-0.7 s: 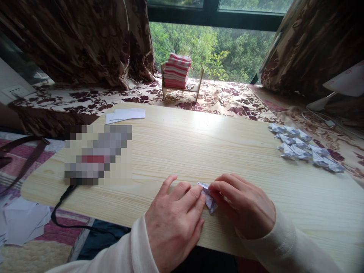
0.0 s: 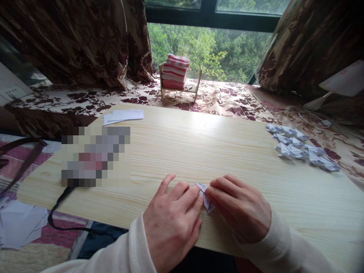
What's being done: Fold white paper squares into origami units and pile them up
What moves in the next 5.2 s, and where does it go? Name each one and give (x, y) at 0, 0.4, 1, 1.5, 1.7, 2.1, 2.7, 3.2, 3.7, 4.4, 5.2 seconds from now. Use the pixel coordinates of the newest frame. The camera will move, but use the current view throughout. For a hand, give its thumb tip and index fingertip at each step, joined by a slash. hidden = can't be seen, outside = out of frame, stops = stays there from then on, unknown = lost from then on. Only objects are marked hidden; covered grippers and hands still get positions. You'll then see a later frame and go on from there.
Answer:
left hand: (204, 214)/(209, 197) (207, 215)/(212, 197) (207, 216)/(211, 197) (207, 212)/(211, 197) (207, 212)/(212, 198) (190, 202)/(198, 191) (191, 190)/(199, 186) (204, 214)/(208, 207) (200, 212)/(210, 205) (198, 213)/(210, 206) (200, 223)/(209, 213)
right hand: (213, 196)/(207, 202) (212, 200)/(205, 199) (218, 196)/(205, 192) (226, 203)/(212, 199) (226, 207)/(210, 198) (221, 216)/(205, 200) (221, 208)/(204, 200) (219, 204)/(214, 205) (215, 203)/(215, 211) stops

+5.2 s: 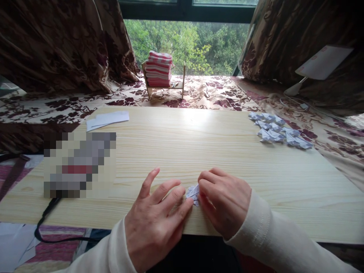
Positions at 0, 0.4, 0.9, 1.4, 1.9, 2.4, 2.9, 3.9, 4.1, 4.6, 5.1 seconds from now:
white folded origami unit: (193, 194) (194, 195) (200, 192) (200, 190) (200, 191) (200, 189) (199, 199) (195, 112) (193, 124) (192, 130) (193, 128)
left hand: (188, 213)/(197, 203) (189, 213)/(198, 201) (190, 215)/(201, 204) (194, 211)/(203, 200) (193, 212)/(200, 205) (191, 211)/(202, 202) (178, 202)/(186, 198) (191, 115)/(191, 130) (192, 121)/(196, 132) (194, 127)/(197, 135) (196, 123)/(196, 131)
right hand: (201, 194)/(203, 199) (201, 194)/(202, 200) (216, 210)/(201, 197) (210, 210)/(200, 194) (212, 213)/(197, 200) (222, 216)/(206, 202) (205, 189)/(199, 185) (203, 114)/(207, 119) (198, 124)/(200, 127) (195, 130)/(195, 140) (201, 128)/(198, 131)

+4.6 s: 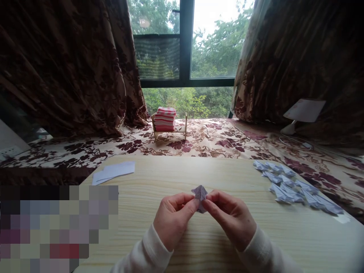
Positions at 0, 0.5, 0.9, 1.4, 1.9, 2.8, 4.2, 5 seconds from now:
white folded origami unit: (200, 198) (201, 201) (204, 204) (210, 207) (214, 214) (217, 217) (208, 207) (209, 210)
left hand: (203, 199)/(207, 204) (205, 199)/(205, 201) (207, 202)/(207, 207) (202, 209)/(209, 212) (206, 213)/(211, 216) (205, 213)/(213, 217) (210, 210)/(210, 207) (191, 193)/(196, 188)
right hand: (204, 201)/(204, 210) (211, 200)/(207, 201) (210, 199)/(208, 203) (218, 201)/(212, 203) (215, 206)/(216, 214) (215, 205)/(216, 212) (216, 201)/(215, 203) (215, 210)/(219, 215)

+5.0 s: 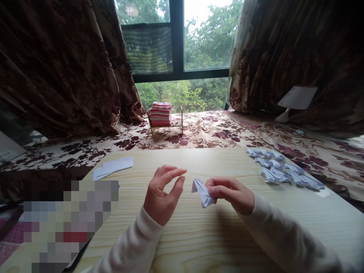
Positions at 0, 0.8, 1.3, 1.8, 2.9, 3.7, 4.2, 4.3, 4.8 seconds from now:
white folded origami unit: (202, 193) (208, 197) (201, 186) (197, 182) (194, 177) (195, 179) (196, 181) (196, 181) (196, 188)
left hand: (185, 179)/(190, 174) (196, 191)/(200, 186) (188, 185)/(195, 185) (193, 187)/(190, 187) (189, 183)/(187, 182) (186, 185)/(189, 185) (186, 185)/(192, 186) stops
right hand: (207, 192)/(211, 197) (211, 194)/(212, 199) (210, 175)/(212, 188) (209, 183)/(202, 171) (209, 177)/(205, 178) (207, 177)/(205, 181) (205, 177)/(204, 182) (207, 177)/(206, 180) (202, 190)/(199, 186)

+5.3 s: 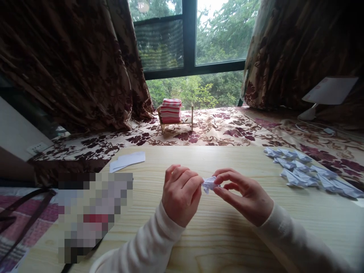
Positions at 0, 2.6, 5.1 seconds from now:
white folded origami unit: (209, 184) (261, 151) (261, 151)
left hand: (198, 181)/(205, 184) (203, 189)/(209, 191) unknown
right hand: (215, 189)/(215, 188) (273, 137)/(276, 135) (211, 186)/(208, 187)

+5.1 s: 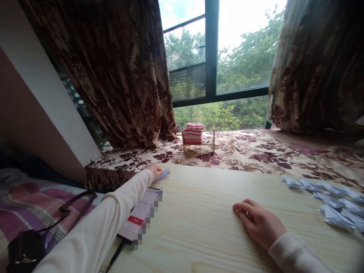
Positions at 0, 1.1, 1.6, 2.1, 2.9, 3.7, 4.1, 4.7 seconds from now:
white paper sheet: hidden (240, 209) (239, 217) (237, 215) (236, 205) (241, 205) (239, 200) (244, 206)
right hand: (237, 211)/(233, 211) (238, 207)/(231, 200) (238, 215)/(235, 213) (239, 216)/(235, 216) (240, 202)/(237, 209) (244, 206)/(247, 213) (247, 205)/(249, 196) (246, 203)/(246, 208)

